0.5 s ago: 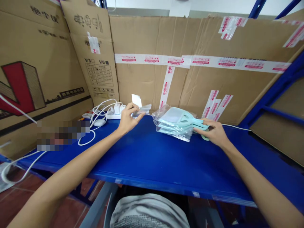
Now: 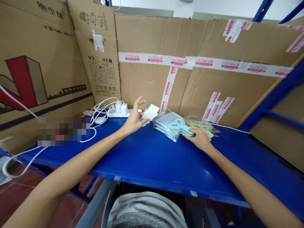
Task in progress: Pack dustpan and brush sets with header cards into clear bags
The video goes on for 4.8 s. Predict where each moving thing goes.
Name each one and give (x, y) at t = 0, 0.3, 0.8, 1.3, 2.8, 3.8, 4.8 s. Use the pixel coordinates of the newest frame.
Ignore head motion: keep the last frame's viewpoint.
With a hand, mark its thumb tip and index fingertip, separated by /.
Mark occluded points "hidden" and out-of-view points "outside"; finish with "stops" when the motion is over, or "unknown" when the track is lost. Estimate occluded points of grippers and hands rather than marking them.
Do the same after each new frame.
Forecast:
stack of yellow and white header cards: (149, 114) (151, 117) (167, 151) (162, 151) (165, 142) (169, 142) (165, 141)
left hand: (150, 119)/(143, 98) (149, 123)/(152, 106) (160, 166)/(173, 137) (154, 160)/(164, 143) (156, 135)/(160, 132) (162, 138)/(164, 135) (156, 138)/(160, 135)
right hand: (182, 133)/(190, 138) (182, 130)/(187, 136) (189, 127)/(191, 126) (175, 151)/(161, 150) (172, 155)/(174, 153) (174, 149)/(172, 130) (178, 143)/(172, 139)

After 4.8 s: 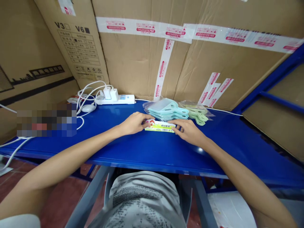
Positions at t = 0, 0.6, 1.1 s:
left hand: (150, 123)/(155, 120) (148, 123)/(156, 122) (157, 131)/(163, 124)
right hand: (173, 127)/(167, 123) (173, 127)/(170, 126) (165, 136)/(164, 131)

